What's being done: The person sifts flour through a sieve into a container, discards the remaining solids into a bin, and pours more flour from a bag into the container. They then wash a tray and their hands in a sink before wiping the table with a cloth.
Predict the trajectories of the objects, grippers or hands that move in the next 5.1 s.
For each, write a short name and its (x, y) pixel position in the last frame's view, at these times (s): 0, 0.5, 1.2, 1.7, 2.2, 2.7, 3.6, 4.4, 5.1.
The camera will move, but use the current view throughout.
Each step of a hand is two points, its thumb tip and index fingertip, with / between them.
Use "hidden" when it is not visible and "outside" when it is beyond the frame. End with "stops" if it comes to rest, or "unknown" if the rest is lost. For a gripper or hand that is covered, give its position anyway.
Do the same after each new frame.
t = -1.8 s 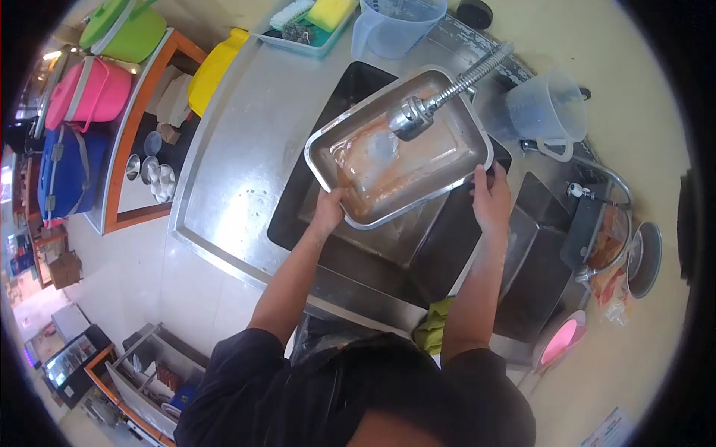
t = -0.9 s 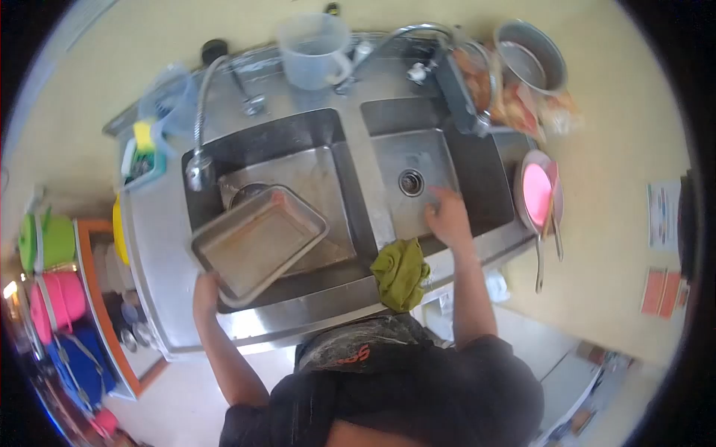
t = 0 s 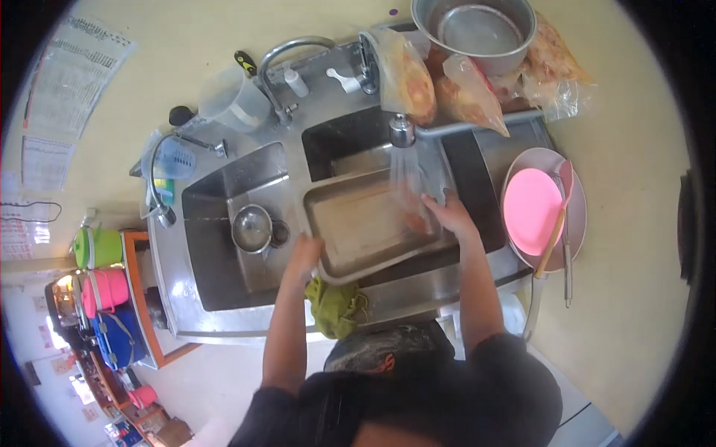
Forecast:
rectangular steel tray: (371, 223) (423, 200) (401, 224) stops
left hand: (317, 248)/(320, 247) (385, 190)/(375, 178) (410, 198)/(411, 199) (396, 176)/(405, 177) (398, 176)/(407, 177) (407, 193)/(416, 194) (407, 198)/(406, 194) (409, 157)/(409, 156) (399, 181)/(411, 179)
right hand: (433, 200)/(442, 197) (460, 201)/(460, 191) (420, 197)/(412, 194) (410, 179)/(398, 179) (398, 184)/(394, 188) (408, 167)/(399, 164) (389, 186)/(388, 186) (409, 183)/(399, 182) (374, 156)/(370, 160)

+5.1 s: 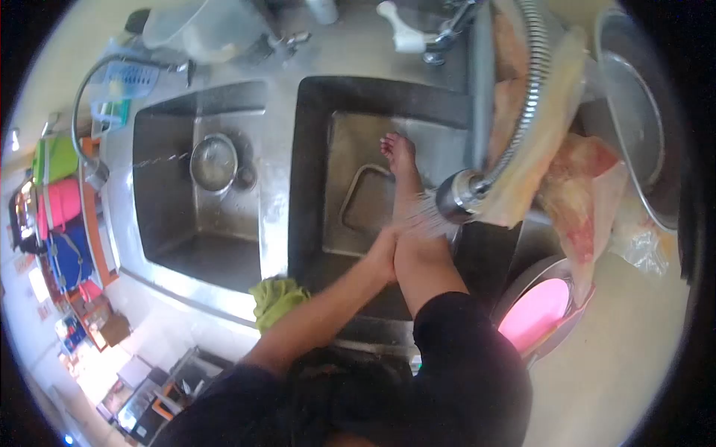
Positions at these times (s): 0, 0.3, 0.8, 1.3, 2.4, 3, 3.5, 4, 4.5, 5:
rectangular steel tray: (375, 203) (375, 203) (375, 203) (375, 203) (398, 231) (406, 305) (413, 292) (403, 285) (409, 250) (150, 365)
green cloth: (279, 302) (279, 302) (279, 302) (279, 302) (285, 313) (284, 310) (284, 310) (284, 310) (290, 304) (225, 403)
white tap lever: (403, 31) (403, 31) (403, 31) (403, 31) (403, 31) (403, 31) (402, 29) (411, 43) (411, 43) hidden
left hand: (413, 215)/(428, 215) (406, 177)/(412, 177) (413, 180)/(417, 180) (410, 214)/(405, 206) (280, 332)/(263, 307) (314, 149)/(317, 114) outside (385, 66)/(374, 36) (297, 319)/(284, 300) (231, 407)/(221, 397)
right hand: (392, 133)/(385, 134) (384, 204)/(387, 194) (408, 245)/(388, 227) (413, 211)/(405, 201) (406, 289)/(411, 288) (388, 395)/(386, 403) (423, 383)/(426, 378) (437, 372)/(436, 387) (441, 348)/(457, 334) (198, 372)/(192, 365)

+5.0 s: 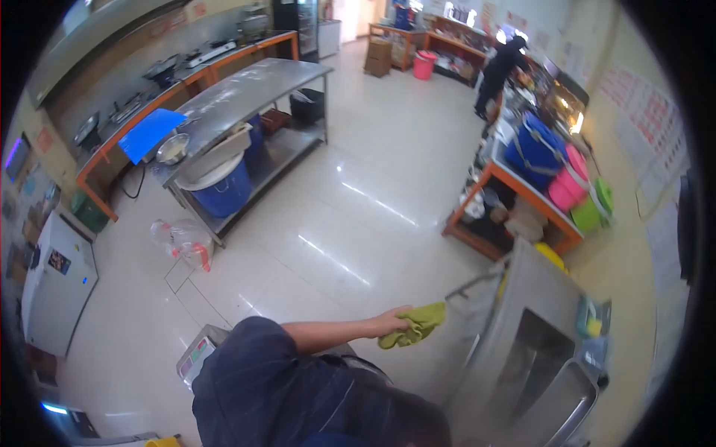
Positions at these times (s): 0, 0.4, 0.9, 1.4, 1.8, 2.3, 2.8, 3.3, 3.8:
rectangular steel tray: (556, 408) (504, 266) (342, 123) (248, 109) (227, 113) stops
green cloth: (414, 324) (292, 224) (265, 157) (208, 99) (224, 81) (212, 93) (182, 112) (213, 87) (261, 63)
left hand: (406, 329)/(418, 318) (289, 238)/(302, 222) (262, 160)/(263, 158) (211, 100)/(203, 101) (231, 80)/(225, 79) (195, 120)/(191, 120) (191, 122)/(187, 121) (206, 94)/(203, 93) (231, 60)/(225, 60)
right hand: (484, 357)/(489, 351) (388, 268)/(388, 266) (375, 131)/(374, 131) (271, 96)/(269, 96) (232, 79)/(233, 80) (218, 97)/(211, 97) (184, 118)/(177, 119) (207, 90)/(207, 88) (255, 65)/(255, 62)

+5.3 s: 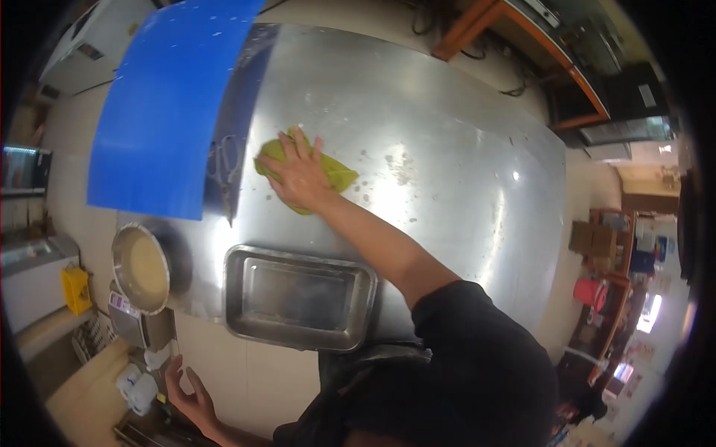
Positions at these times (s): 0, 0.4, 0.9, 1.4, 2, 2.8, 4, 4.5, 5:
rectangular steel tray: (300, 298) (300, 298) (300, 298) (300, 298) (285, 316) (343, 389) (219, 369) (275, 362) (330, 407)
green cloth: (302, 171) (442, 131) (566, 209) (596, 232) (405, 285) (545, 223) (360, 248) (543, 233) (467, 300)
left hand: (186, 371)/(177, 359) (140, 381)/(121, 362) outside (325, 427)/(313, 425) (272, 351)/(256, 340) (348, 425)/(328, 421) (226, 397)/(215, 389) (283, 397)/(275, 391) (346, 416)/(335, 413)
right hand: (272, 176)/(263, 153) (437, 112)/(443, 99) (567, 201)/(572, 194) (607, 233)/(605, 229) (388, 324)/(373, 307) (547, 213)/(555, 200) (341, 266)/(334, 246) (549, 225)/(546, 227) (466, 306)/(464, 299)

